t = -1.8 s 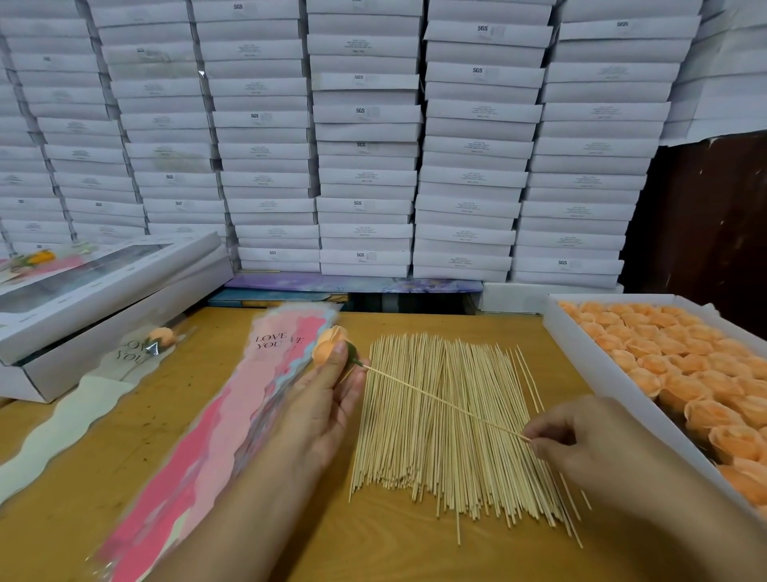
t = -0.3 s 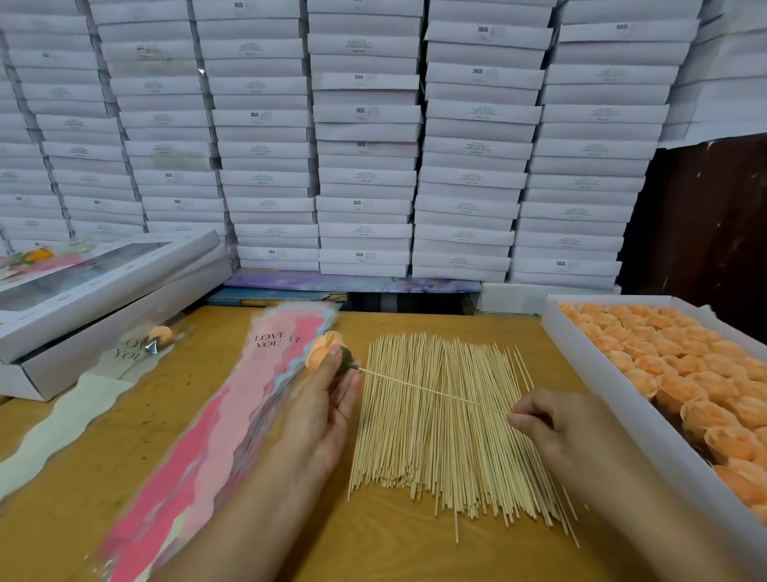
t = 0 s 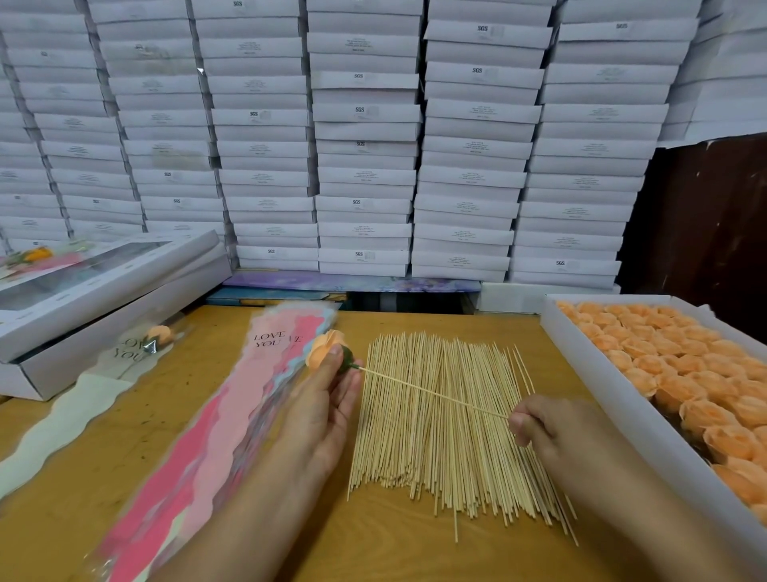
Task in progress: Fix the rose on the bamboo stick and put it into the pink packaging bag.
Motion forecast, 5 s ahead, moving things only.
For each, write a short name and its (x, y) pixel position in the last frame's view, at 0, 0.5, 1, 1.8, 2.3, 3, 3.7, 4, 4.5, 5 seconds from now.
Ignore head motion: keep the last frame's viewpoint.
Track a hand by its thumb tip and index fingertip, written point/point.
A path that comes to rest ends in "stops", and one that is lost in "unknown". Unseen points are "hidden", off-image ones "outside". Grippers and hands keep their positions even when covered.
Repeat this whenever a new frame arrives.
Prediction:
peach rose head: (328, 352) (331, 343) (355, 308) (419, 251) (419, 249) (415, 250) (416, 253) (422, 248) (515, 190) (447, 235)
thin bamboo stick: (459, 402) (458, 410) (471, 438) (500, 409) (501, 410) (497, 411) (498, 414) (498, 411) (519, 368) (491, 408)
light pink LOVE YOU bag: (230, 426) (230, 426) (230, 426) (231, 425) (231, 424) (227, 419) (232, 417) (278, 409) (454, 456) (463, 480)
left hand: (344, 353)/(351, 354) (345, 345)/(353, 349) (359, 327)/(364, 339) (254, 376)/(224, 367) (241, 379)/(223, 390) (223, 367)/(226, 382) (237, 368)/(237, 359) (290, 349)/(287, 333) (454, 442)/(443, 429) (449, 382)/(452, 390)
right hand: (507, 410)/(514, 440) (502, 430)/(510, 458) (492, 481)/(494, 496) (498, 439)/(502, 459) (499, 439)/(501, 451) (499, 438)/(499, 448) (496, 439)/(498, 451) (497, 438)/(496, 447) (513, 401)/(496, 391) (483, 426)/(474, 430)

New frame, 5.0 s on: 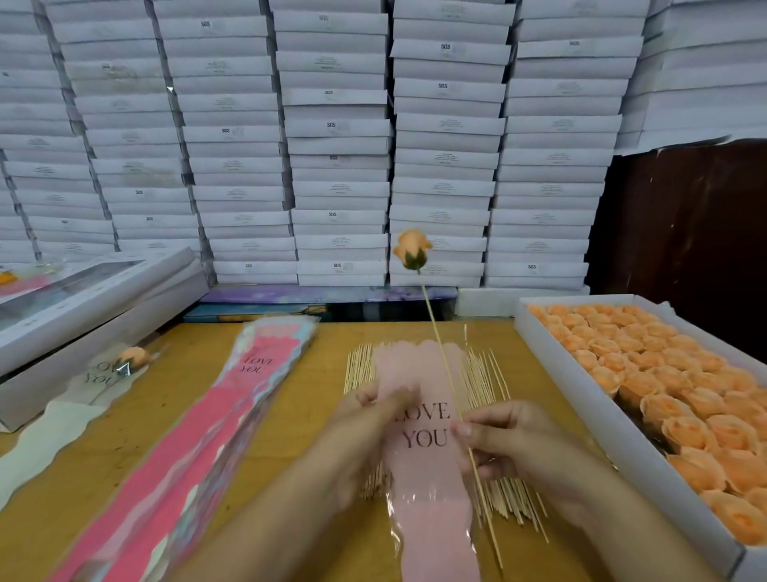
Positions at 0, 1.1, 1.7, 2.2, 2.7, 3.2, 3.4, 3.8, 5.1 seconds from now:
peach rose head: (412, 248) (440, 239) (497, 194) (522, 129) (501, 168) (470, 176) (461, 191) (449, 212) (412, 261)
thin bamboo stick: (460, 414) (468, 401) (494, 349) (498, 288) (490, 318) (469, 326) (455, 340) (446, 361) (431, 411)
light pink LOVE YOU bag: (429, 486) (429, 542) (417, 554) (412, 557) (412, 561) (414, 559) (418, 553) (420, 553) (406, 545)
left hand: (421, 390)/(424, 398) (434, 428)/(445, 431) (449, 463)/(428, 452) (452, 464)/(423, 454) (450, 466)/(422, 454) (443, 451)/(425, 449) (440, 443)/(431, 436) (444, 441)/(432, 433) (445, 441)/(436, 423)
right hand: (453, 431)/(445, 436) (463, 416)/(452, 420) (485, 363)/(479, 358) (485, 302)/(482, 301) (478, 333)/(476, 330) (459, 345)/(454, 352) (442, 360)/(437, 361) (436, 381)/(428, 383) (414, 384)/(412, 393)

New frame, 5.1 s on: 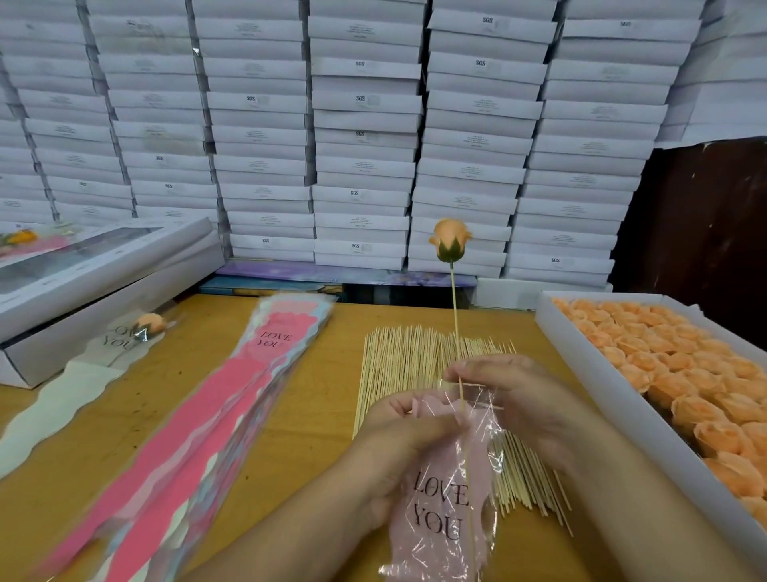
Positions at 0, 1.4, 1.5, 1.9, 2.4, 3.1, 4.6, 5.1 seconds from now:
peach rose head: (451, 240) (481, 296) (487, 299) (459, 324) (462, 338) (456, 361) (434, 403) (433, 433)
thin bamboo stick: (461, 396) (474, 447) (476, 449) (466, 469) (464, 476) (456, 495) (447, 522) (433, 532)
light pink LOVE YOU bag: (441, 528) (446, 535) (448, 535) (443, 534) (441, 532) (436, 530) (434, 528) (423, 525)
left hand: (476, 427)/(468, 409) (486, 444)/(475, 416) (486, 448)/(476, 421) (471, 434)/(459, 423) (473, 427)/(455, 412) (462, 425)/(452, 407) (441, 402)/(425, 388) (442, 410)/(427, 385)
right hand: (446, 367)/(440, 377) (465, 333)/(464, 343) (468, 325)/(468, 334) (448, 360)/(442, 371) (451, 375)/(445, 383) (461, 342)/(444, 338) (440, 360)/(425, 349) (435, 372)/(421, 364)

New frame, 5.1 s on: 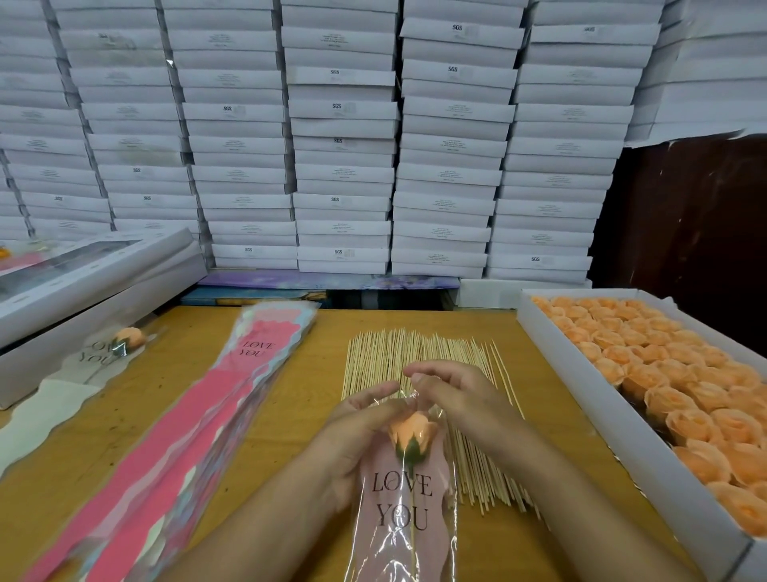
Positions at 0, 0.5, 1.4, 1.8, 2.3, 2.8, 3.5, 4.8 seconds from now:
peach rose head: (412, 434) (405, 466) (400, 411) (446, 367) (423, 366) (426, 353) (431, 337) (458, 317)
thin bamboo stick: (413, 534) (382, 551) (422, 509) (421, 466) (421, 419) (430, 422) (435, 389) (454, 361)
light pink LOVE YOU bag: (403, 528) (372, 530) (402, 510) (418, 483) (406, 476) (428, 474) (431, 465) (451, 442)
left hand: (419, 411)/(406, 387) (413, 414)/(404, 388) (375, 359)/(388, 362) (448, 442)/(450, 430) (430, 444)/(429, 420) (440, 454)/(451, 445) (456, 451)/(453, 436) (469, 470)/(472, 460)
right hand: (412, 374)/(398, 367) (398, 396)/(386, 395) (386, 431)/(381, 431) (431, 378)/(423, 382) (428, 403)/(424, 387) (443, 396)/(444, 378) (426, 405)/(421, 398) (456, 379)/(447, 377)

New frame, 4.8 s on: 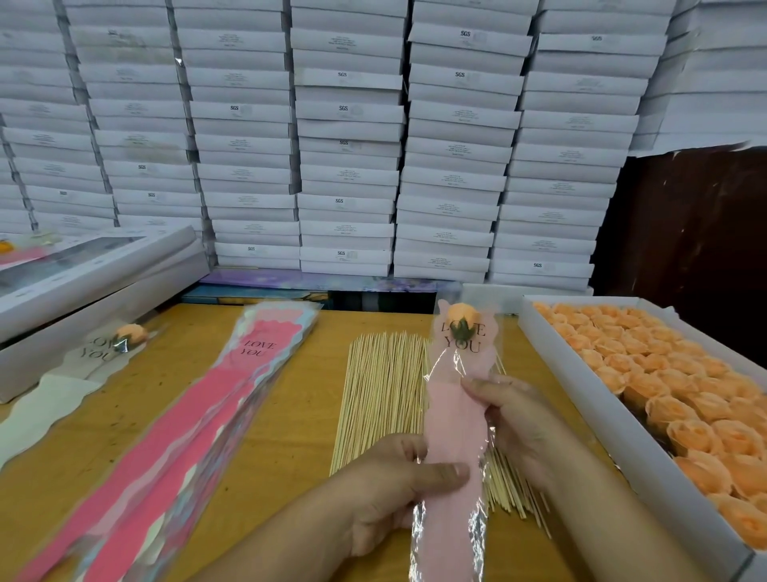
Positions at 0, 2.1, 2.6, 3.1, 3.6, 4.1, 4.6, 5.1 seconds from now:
peach rose head: (463, 322) (160, 334) stops
light pink LOVE YOU bag: (454, 446) (78, 401) (67, 416) stops
left hand: (470, 475)/(472, 465) (75, 435)/(69, 429) (234, 369)/(221, 348) (383, 404)/(372, 381) stops
right hand: (458, 383)/(449, 381) (488, 372)/(475, 370) (478, 377)/(466, 377) (473, 386)/(459, 382) (572, 348)/(556, 322) (642, 400)/(646, 373) (622, 382)/(627, 355) (646, 387)/(633, 378)

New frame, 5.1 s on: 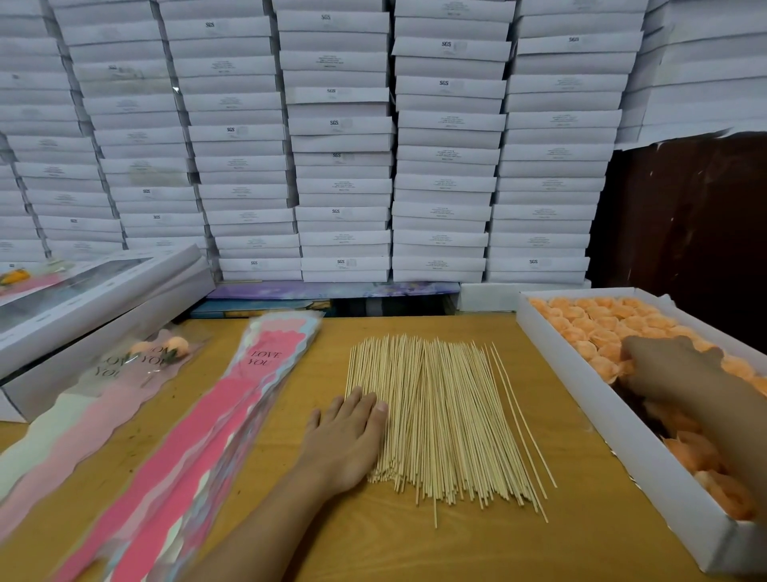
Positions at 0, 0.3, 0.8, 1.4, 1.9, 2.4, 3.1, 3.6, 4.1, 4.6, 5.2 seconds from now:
peach rose head: (628, 370) (562, 380) (424, 403) (406, 417) (392, 398) (381, 393) (372, 389) (339, 366) (305, 362) stops
thin bamboo stick: hidden hidden hidden hidden hidden hidden (502, 448) (489, 412) (450, 416) (438, 418) (434, 416)
left hand: (380, 403)/(373, 386) (374, 396)/(369, 383) (412, 425)/(412, 385) (419, 433)/(422, 388) (411, 415)/(389, 372) (404, 408)/(379, 372) (390, 403)/(373, 387) (355, 377)/(351, 370) (323, 366)/(332, 362) stops
right hand: (640, 374)/(628, 366) (636, 333)/(626, 318) (407, 406)/(417, 384) (411, 386)/(415, 381) (474, 420)/(503, 436) (472, 423)/(506, 436) (492, 426)/(515, 429) (491, 413)/(488, 427) (482, 429)/(479, 440) (480, 432)/(477, 443) (476, 429)/(472, 439)

